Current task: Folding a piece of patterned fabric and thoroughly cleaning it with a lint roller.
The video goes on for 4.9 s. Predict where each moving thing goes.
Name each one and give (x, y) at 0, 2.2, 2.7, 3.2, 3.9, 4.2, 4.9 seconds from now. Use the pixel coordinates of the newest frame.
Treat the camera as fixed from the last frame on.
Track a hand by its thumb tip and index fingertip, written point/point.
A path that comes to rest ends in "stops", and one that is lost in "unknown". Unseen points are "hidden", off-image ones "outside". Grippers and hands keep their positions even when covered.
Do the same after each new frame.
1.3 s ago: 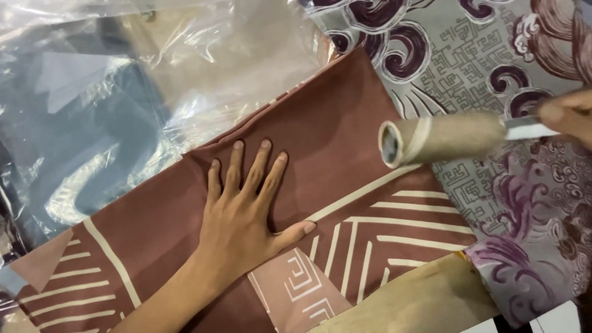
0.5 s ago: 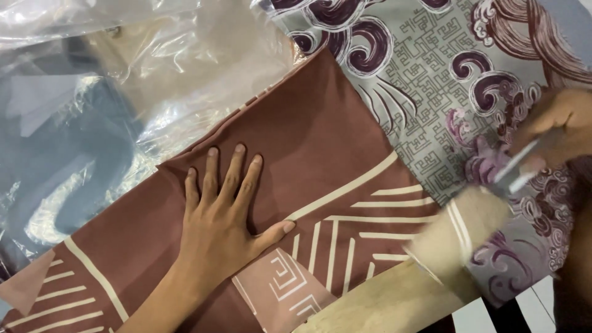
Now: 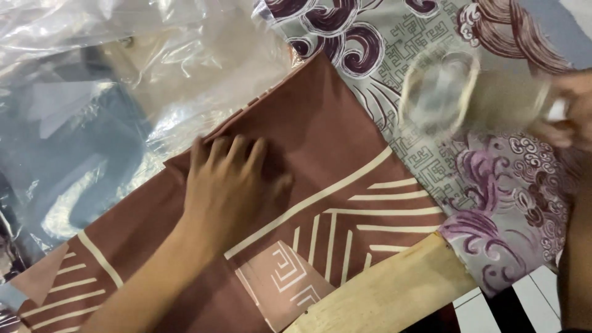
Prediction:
maroon patterned fabric: (254, 213) hidden (243, 259) (243, 239) (252, 233) (256, 231) (245, 238)
lint roller: (481, 100) hidden (195, 224) (169, 276) (304, 113) (317, 105) (312, 113)

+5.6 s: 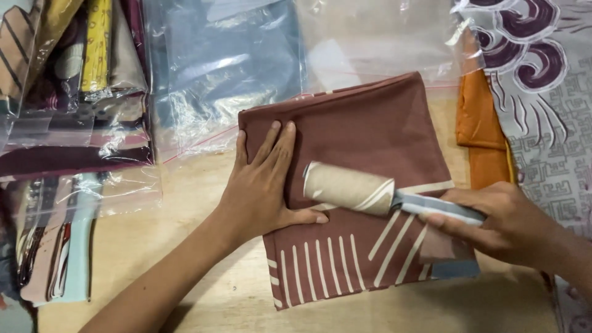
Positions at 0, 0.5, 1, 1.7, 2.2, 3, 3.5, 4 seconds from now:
maroon patterned fabric: (352, 180) (351, 179) (355, 193) (348, 182) (370, 152) (358, 174) (349, 178) (349, 179)
lint roller: (370, 192) (380, 188) (459, 103) (450, 143) (484, 97) (445, 203) (450, 191) (438, 193)
left hand: (325, 222)/(292, 130) (326, 224)/(290, 128) (335, 224)/(309, 141) (424, 289)/(468, 254) (449, 190)/(434, 195) (411, 103)/(432, 92) (418, 133)/(442, 109) (418, 133)/(444, 106)
right hand: (433, 226)/(434, 220) (451, 216)/(438, 199) (512, 142)/(510, 151) (514, 143)/(512, 148) (563, 102)/(562, 137) (514, 191)/(523, 204) (520, 179)/(524, 196) (512, 181)/(505, 192)

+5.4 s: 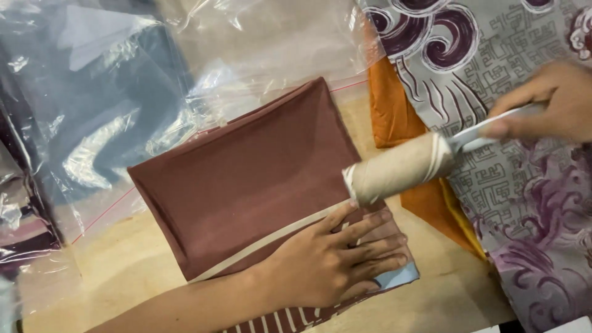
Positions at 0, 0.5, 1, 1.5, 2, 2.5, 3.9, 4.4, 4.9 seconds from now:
lint roller: (418, 161) (398, 94) (395, 77) (419, 174) (406, 194) (408, 233) hidden hidden (440, 192)
left hand: (382, 287)/(408, 256) (377, 294)/(409, 263) (375, 283)/(389, 260) (313, 170)/(325, 136) (314, 170)/(326, 135) (312, 169)/(324, 134) (348, 205)/(329, 178) (347, 200)/(334, 178) (367, 287)/(341, 191)
right hand: (488, 133)/(486, 139) (465, 93)/(463, 98) (475, 69)/(463, 100) (478, 142)/(508, 163) (467, 159)/(477, 178) (463, 183)/(463, 194) unknown

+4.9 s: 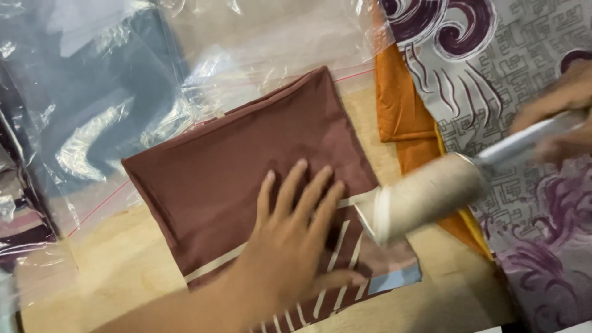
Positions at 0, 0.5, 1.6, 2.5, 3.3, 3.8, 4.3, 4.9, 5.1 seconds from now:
maroon patterned fabric: (273, 202) (271, 195) (273, 193) (272, 200) (282, 197) (217, 252) (268, 209) stops
lint roller: (446, 185) (384, 191) (415, 181) (354, 141) (272, 166) (285, 125) (305, 308) outside (282, 200)
left hand: (367, 283)/(342, 184) (367, 302)/(396, 276) outside/(396, 277) outside/(391, 275) (368, 332)/(398, 275) (150, 238)/(163, 262) (183, 162)/(175, 152) stops
right hand: (531, 153)/(502, 143) (460, 173)/(457, 172) (480, 152)/(478, 147) (425, 141)/(427, 132) (327, 158)/(338, 144) (356, 155)/(357, 137) (356, 292)/(359, 266) (341, 327)/(341, 296) (350, 229)/(356, 204)

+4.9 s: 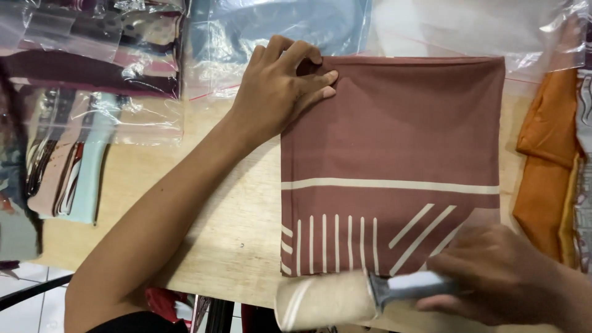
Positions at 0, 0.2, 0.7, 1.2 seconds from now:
lint roller: (350, 296) (391, 168) (423, 142) (441, 170)
right hand: (420, 297)/(430, 271) (457, 218)/(469, 200) (487, 191)/(503, 191) (521, 214)/(518, 201)

